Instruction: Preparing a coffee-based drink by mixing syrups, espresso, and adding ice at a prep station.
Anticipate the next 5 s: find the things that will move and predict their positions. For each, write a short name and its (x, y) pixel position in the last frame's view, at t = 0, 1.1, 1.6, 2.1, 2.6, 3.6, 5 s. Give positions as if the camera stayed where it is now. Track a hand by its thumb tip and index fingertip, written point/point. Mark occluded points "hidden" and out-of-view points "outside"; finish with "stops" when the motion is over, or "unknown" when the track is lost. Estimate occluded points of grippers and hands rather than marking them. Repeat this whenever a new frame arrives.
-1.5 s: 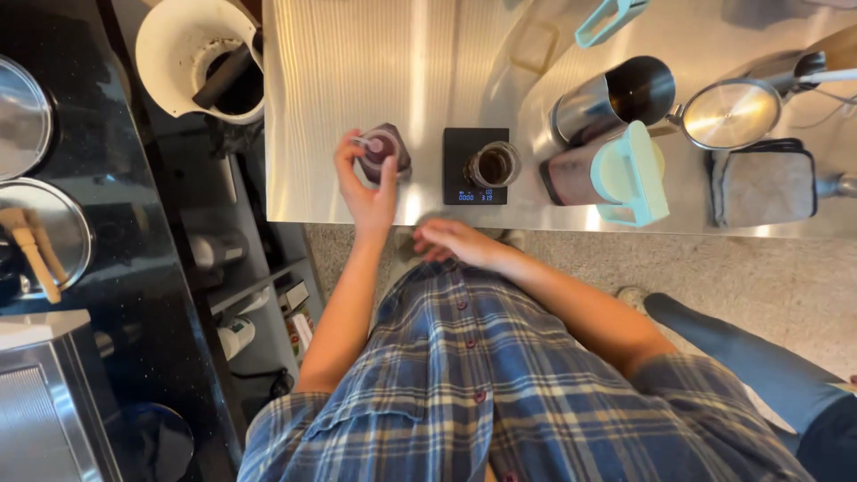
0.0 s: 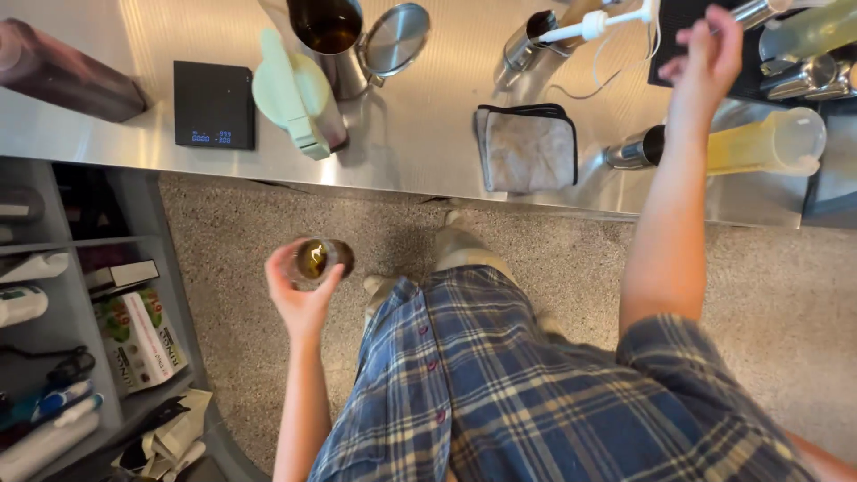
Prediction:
small clear drinking glass: (321, 260) (414, 199) (407, 182) (408, 172) (421, 171) (370, 234) (365, 237)
long twisted metal bar spoon: hidden outside outside (815, 41) (472, 176) (383, 219) (365, 221)
left hand: (337, 271)/(290, 250) (435, 215)/(398, 178) (430, 203)/(395, 162) (431, 192)/(398, 147) (445, 197)/(419, 145) (401, 243)/(357, 210) (399, 247)/(353, 208)
right hand: (693, 31)/(700, 16) outside outside (856, 7)/outside (487, 173)/(482, 175) (389, 223)/(393, 218) (370, 218)/(349, 213)

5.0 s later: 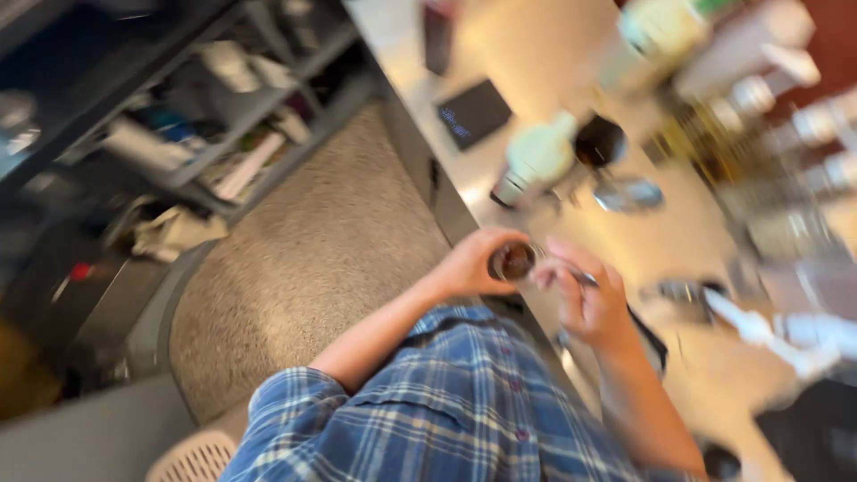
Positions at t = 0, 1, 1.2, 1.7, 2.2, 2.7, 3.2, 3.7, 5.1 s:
small clear drinking glass: (510, 261) (558, 272) (559, 273) (560, 271) (557, 263) (542, 272) (554, 296) (538, 427) outside
long twisted metal bar spoon: (556, 265) (601, 320) (640, 352) (680, 370) (723, 416) (822, 355) hidden hidden hidden
left hand: (513, 292)/(523, 237) (535, 296)/(581, 262) (540, 295)/(581, 260) (548, 293)/(584, 255) (549, 290)/(576, 246) (537, 298)/(559, 253) (546, 328)/(570, 279) (520, 445)/(563, 419) outside
right hand: (564, 269)/(553, 248) (606, 332)/(597, 316) (667, 378)/(648, 355) (749, 418)/(746, 411) outside outside (811, 436)/outside outside outside

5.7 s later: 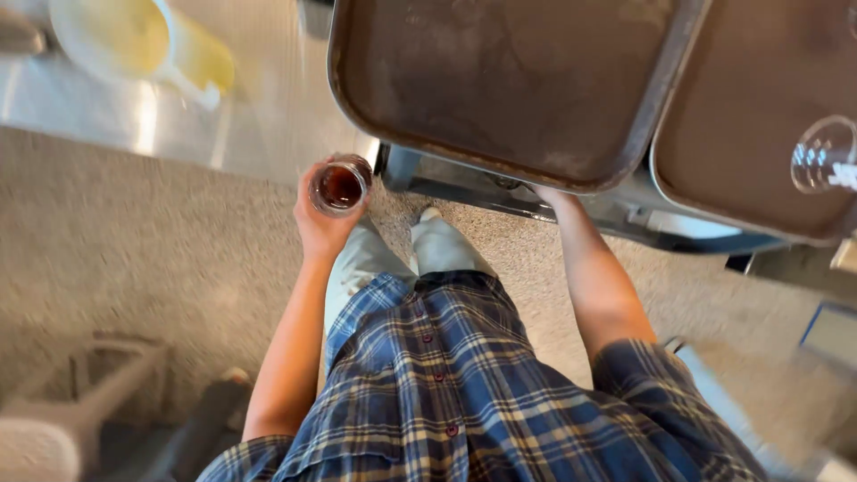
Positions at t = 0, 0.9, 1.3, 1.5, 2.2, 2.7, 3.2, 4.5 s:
small clear drinking glass: (341, 185) (390, 232) (391, 225) (380, 215) (321, 181) (343, 158) (355, 158) (354, 199)
metal ice scoop: hidden (493, 160) (459, 155) (459, 150) (396, 188) (390, 191) (406, 189) (450, 154)
left hand: (374, 199)/(328, 165) (411, 250)/(378, 207) (410, 246)/(379, 199) (396, 239)/(373, 191) (328, 208)/(311, 163) (348, 181)/(347, 143) (360, 181)/(352, 152) (375, 220)/(352, 174)
right hand: (515, 179)/(511, 173) (490, 158)/(487, 159) (472, 146)/(470, 149) (480, 145)/(478, 150) (428, 197)/(419, 196) (422, 207)/(415, 210) (434, 207)/(429, 208) (466, 165)/(474, 168)

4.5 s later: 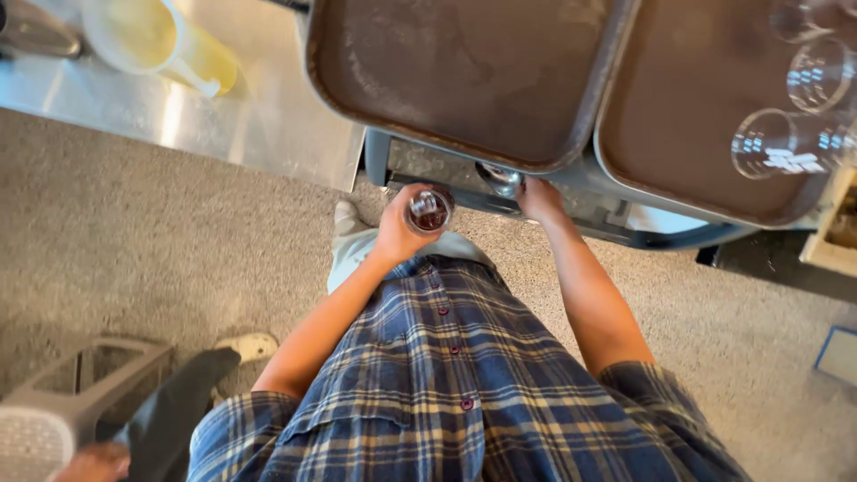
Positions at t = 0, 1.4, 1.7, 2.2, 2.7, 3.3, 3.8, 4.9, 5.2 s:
small clear drinking glass: (428, 210) (510, 196) (492, 199) (411, 212) (406, 224) (423, 218) (429, 203) (319, 158) (261, 174)
metal ice scoop: (501, 178) (534, 154) (540, 149) (495, 205) (457, 252) (471, 268) (524, 216) hidden hidden
left hand: (446, 232)/(429, 187) (532, 207)/(502, 171) (511, 210)/(481, 171) (419, 227)/(407, 185) (404, 240)/(411, 203) (421, 239)/(431, 201) (440, 225)/(439, 181) (347, 174)/(306, 143) (288, 175)/(245, 158)
right hand: (516, 190)/(522, 194) (544, 156)/(541, 147) (559, 155)/(555, 155) (526, 206)/(513, 189) (485, 268)/(475, 245) (496, 289)/(490, 263) (527, 239)/(521, 225) (597, 102)/(585, 106) (456, 158)/(452, 156)

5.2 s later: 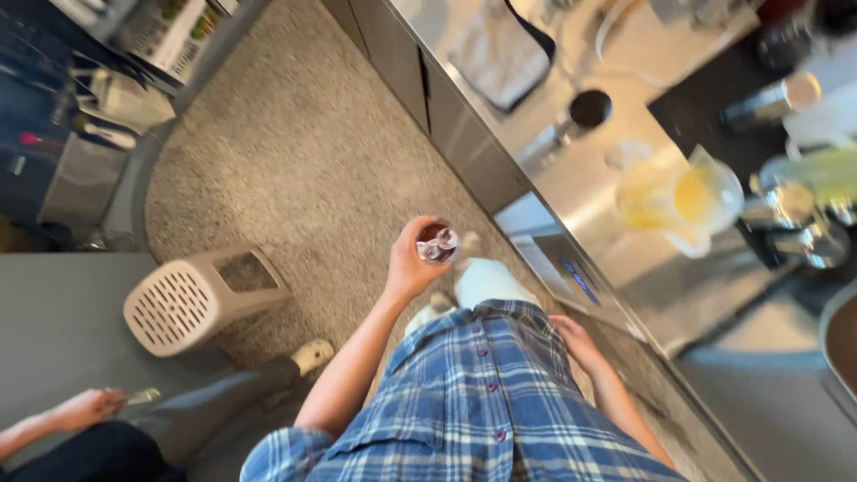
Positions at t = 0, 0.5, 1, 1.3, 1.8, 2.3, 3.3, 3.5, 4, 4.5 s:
small clear drinking glass: (437, 244) (330, 153) (255, 11) outside outside outside outside stops
left hand: (452, 259)/(435, 218) (350, 162)/(318, 130) (265, 21)/outside outside outside outside outside outside outside outside
right hand: (557, 319)/(554, 312) (426, 54)/(424, 41) outside outside outside outside outside outside outside outside

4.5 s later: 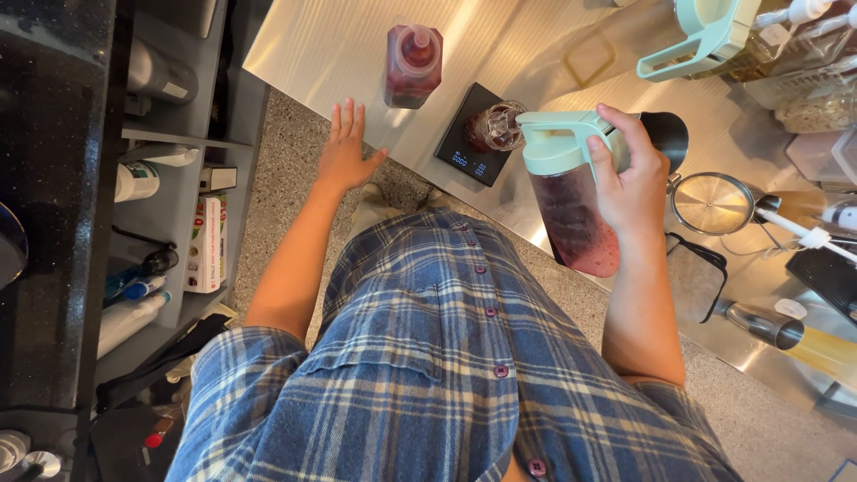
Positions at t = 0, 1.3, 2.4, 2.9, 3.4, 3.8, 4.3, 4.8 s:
right hand: (591, 138)/(598, 111) (581, 134)/(586, 110) (585, 135)/(589, 109) (586, 134)/(593, 105) (589, 136)/(595, 105) (588, 135)/(596, 106) (589, 135)/(596, 105) (592, 135)/(616, 86)

